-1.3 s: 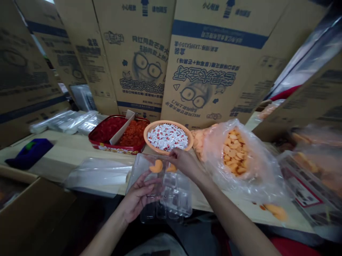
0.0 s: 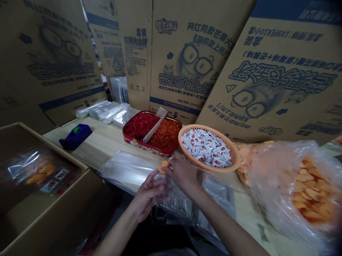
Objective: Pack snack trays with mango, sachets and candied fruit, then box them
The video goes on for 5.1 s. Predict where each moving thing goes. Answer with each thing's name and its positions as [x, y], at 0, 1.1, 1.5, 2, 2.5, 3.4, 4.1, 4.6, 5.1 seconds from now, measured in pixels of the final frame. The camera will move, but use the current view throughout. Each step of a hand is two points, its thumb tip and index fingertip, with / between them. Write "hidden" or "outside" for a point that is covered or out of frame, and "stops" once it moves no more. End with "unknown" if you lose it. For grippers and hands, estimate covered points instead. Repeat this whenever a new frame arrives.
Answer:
clear plastic snack tray: [161, 185] [149, 177] [147, 175] [156, 175] [154, 178] [141, 172] [131, 164] [126, 157] [123, 151]
orange mango piece: [163, 167] [150, 161] [147, 158] [152, 158] [151, 160] [132, 156] [120, 153] [114, 149] [110, 145]
orange mango piece: hidden [158, 160] [155, 158] [159, 156] [152, 155] [140, 154] [128, 149] [121, 145] [117, 140]
white and red sachet: hidden hidden hidden [166, 161] [152, 173] [134, 170] [125, 164] [121, 159] [118, 152]
white and red sachet: hidden hidden hidden [172, 165] [160, 173] [148, 166] [137, 158] [131, 151] [128, 145]
left hand: [163, 187]/[160, 171] [149, 181]/[147, 165] [146, 178]/[145, 163] [152, 183]/[151, 162] [151, 188]/[150, 163] [133, 182]/[131, 161] [126, 174]/[120, 158] [123, 166]/[115, 154] [121, 158]/[111, 149]

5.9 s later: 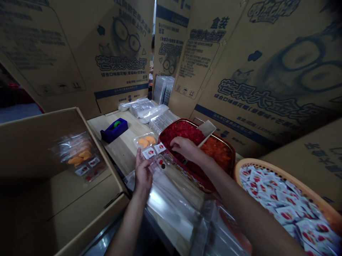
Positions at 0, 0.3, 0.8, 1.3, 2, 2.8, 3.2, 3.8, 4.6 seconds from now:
clear plastic snack tray: [154, 153] [154, 151] [157, 147] [158, 146] [158, 146] [156, 150] [173, 169] [176, 207] [172, 219]
orange mango piece: [143, 143] [142, 142] [147, 138] [147, 137] [147, 137] [144, 138] [158, 152] [167, 177] [164, 189]
orange mango piece: [150, 140] [150, 139] [153, 134] [154, 134] [154, 135] [152, 136] [169, 149] [180, 178] [177, 190]
white and red sachet: [149, 153] [148, 153] [152, 148] [152, 147] [152, 147] [150, 150] [161, 167] [164, 200] [160, 211]
white and red sachet: [160, 148] [159, 147] [162, 142] [162, 141] [162, 142] [163, 143] [180, 162] [188, 200] [183, 212]
red candied fruit pieces: [161, 164] [161, 163] [164, 155] [165, 155] [165, 155] [163, 161] [176, 184] [177, 233] [171, 244]
clear plastic tray lid: [222, 231] [222, 231] [222, 231] [222, 231] [222, 231] [222, 231] [222, 231] [222, 231] outside
left hand: [152, 160]/[140, 147] [151, 160]/[139, 147] [157, 153]/[144, 142] [156, 153]/[145, 141] [156, 153]/[145, 141] [152, 153]/[142, 142] [160, 172]/[153, 154] [161, 209]/[157, 180] [157, 222]/[155, 191]
right hand: [174, 151]/[171, 148] [190, 150]/[188, 145] [189, 144]/[186, 143] [182, 146]/[177, 142] [182, 142]/[180, 142] [208, 183]/[201, 180] [226, 212]/[219, 201] [222, 212]/[217, 202] [225, 211]/[218, 204]

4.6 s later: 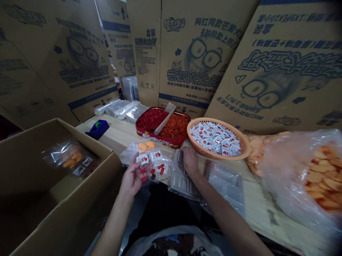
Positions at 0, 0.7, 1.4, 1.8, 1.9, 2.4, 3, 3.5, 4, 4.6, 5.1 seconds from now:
clear plastic snack tray: [151, 161] [154, 167] [165, 175] [177, 169] [184, 163] [201, 166] [217, 144] [208, 130] [209, 132] [206, 132] [200, 134]
orange mango piece: [142, 148] [148, 151] [158, 155] [176, 147] [185, 143] [204, 145] [231, 131] [227, 121] [227, 123] [224, 123] [217, 126]
orange mango piece: [150, 146] [155, 151] [173, 150] [186, 149] [194, 146] [214, 149] [239, 139] [236, 129] [235, 132] [233, 132] [226, 134]
white and red sachet: [143, 160] [146, 164] [158, 170] [170, 160] [177, 156] [195, 157] [214, 135] [207, 122] [207, 125] [202, 127] [196, 130]
white and red sachet: [157, 156] [161, 163] [176, 165] [187, 167] [194, 164] [213, 168] [226, 152] [214, 140] [213, 142] [210, 145] [205, 148]
red candied fruit pieces: [153, 173] [153, 178] [167, 187] [172, 179] [178, 175] [195, 177] [203, 150] [191, 134] [192, 137] [188, 139] [184, 142]
clear plastic tray lid: [184, 175] [187, 172] [170, 173] [177, 168] [185, 162] [203, 165] [220, 143] [213, 129] [214, 131] [212, 131] [205, 134]
clear plastic sleeve bag: [129, 155] [129, 155] [129, 155] [129, 155] [129, 155] [162, 155] [198, 160] [206, 178] [204, 183] [194, 186] [202, 193]
left hand: [141, 163]/[138, 152] [143, 166]/[143, 156] [159, 172]/[155, 157] [162, 148]/[166, 149] [164, 149]/[163, 148] [160, 151]/[160, 150] [168, 146]/[165, 152] [175, 167]/[166, 166] [175, 172]/[165, 169] [168, 166]/[161, 167] [168, 165]/[166, 167]
right hand: [186, 152]/[183, 152] [184, 139]/[182, 146] [159, 143]/[161, 142] [183, 155]/[181, 154] [191, 153]/[189, 151] [210, 155]/[209, 153] [231, 141]/[229, 138] [227, 130]/[223, 125] [226, 133]/[223, 128] [223, 136]/[222, 132] [216, 139]/[217, 134]

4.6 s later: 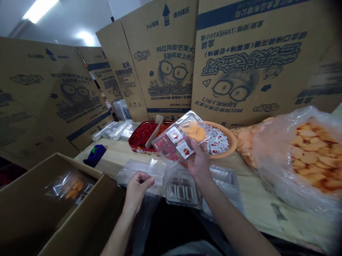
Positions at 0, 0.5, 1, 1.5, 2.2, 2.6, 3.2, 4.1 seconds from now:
clear plastic snack tray: [179, 139] [175, 142] [172, 150] [167, 155] [163, 174] [160, 192] [158, 203] [73, 191]
orange mango piece: [191, 128] [186, 131] [181, 135] [175, 136] [160, 152] [158, 170] [156, 192] [65, 190]
orange mango piece: [200, 134] [195, 137] [190, 139] [185, 140] [169, 152] [166, 170] [165, 191] [74, 183]
white and red sachet: [174, 135] [170, 139] [167, 144] [163, 150] [156, 171] [153, 188] [150, 211] [73, 199]
white and red sachet: [185, 150] [181, 153] [181, 157] [178, 160] [171, 172] [171, 191] [168, 208] [83, 188]
red candied fruit pieces: [165, 149] [161, 152] [163, 163] [161, 169] [162, 192] [161, 211] [157, 223] [83, 200]
clear plastic tray lid: [179, 138] [175, 141] [172, 150] [167, 154] [163, 174] [160, 191] [158, 203] [73, 190]
clear plastic sleeve bag: [151, 192] [154, 196] [152, 198] [151, 199] [153, 209] [147, 209] [125, 227] [69, 190]
left hand: [154, 177]/[149, 179] [153, 177]/[154, 178] [147, 176]/[144, 176] [146, 176]/[144, 177] [151, 173]/[152, 172] [150, 173]/[151, 171] [150, 178]/[152, 177] [54, 182]/[58, 182]
right hand: [192, 139]/[193, 136] [188, 143]/[189, 139] [185, 146]/[186, 142] [181, 148]/[181, 145] [168, 157]/[171, 142] [165, 164]/[165, 159] [159, 174]/[160, 173] unknown

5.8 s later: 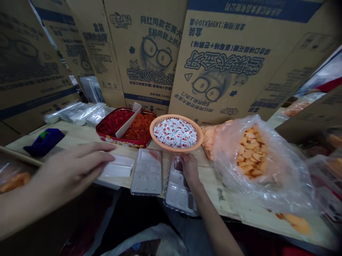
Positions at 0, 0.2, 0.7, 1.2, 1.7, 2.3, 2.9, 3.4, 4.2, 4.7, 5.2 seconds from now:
clear plastic snack tray: [181, 185] [181, 185] [181, 185] [181, 185] [181, 185] [184, 185] [187, 183] [187, 184] [189, 185] [185, 182] [172, 174]
orange mango piece: hidden hidden hidden hidden hidden hidden hidden hidden [198, 168] [188, 163] [172, 157]
right hand: [182, 158]/[179, 157] [183, 157]/[180, 156] [182, 158]/[181, 156] [183, 157]/[180, 156] [181, 158]/[181, 156] [184, 157]/[181, 155] [241, 148]/[235, 146] [251, 158]/[250, 159] [243, 163]/[242, 162] [251, 163]/[249, 161] [194, 152]/[194, 149]

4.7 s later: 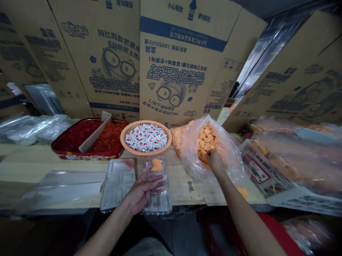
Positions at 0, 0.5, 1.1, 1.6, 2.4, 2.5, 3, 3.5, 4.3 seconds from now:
clear plastic snack tray: [154, 183] [141, 179] [112, 178] [96, 174] [93, 171] [91, 170] [88, 170] [88, 170] [74, 178]
orange mango piece: [157, 165] [141, 162] [108, 161] [90, 159] [88, 154] [87, 154] [82, 156] [80, 157] [61, 169]
orange mango piece: hidden [154, 157] [118, 159] [100, 156] [96, 150] [95, 150] [90, 152] [91, 153] [73, 162]
white and red sachet: hidden hidden hidden hidden [95, 164] [92, 167] [84, 168] [83, 170] [63, 184]
white and red sachet: hidden hidden hidden hidden hidden hidden [102, 162] [105, 161] [85, 171]
left hand: [157, 184]/[153, 168] [142, 181]/[139, 167] [106, 181]/[107, 167] [88, 179]/[91, 164] [92, 174]/[91, 159] [90, 174]/[90, 159] [85, 177]/[85, 161] [82, 178]/[83, 161] [60, 192]/[61, 174]
right hand: [207, 154]/[206, 153] [158, 153]/[159, 151] [144, 146]/[144, 141] unknown

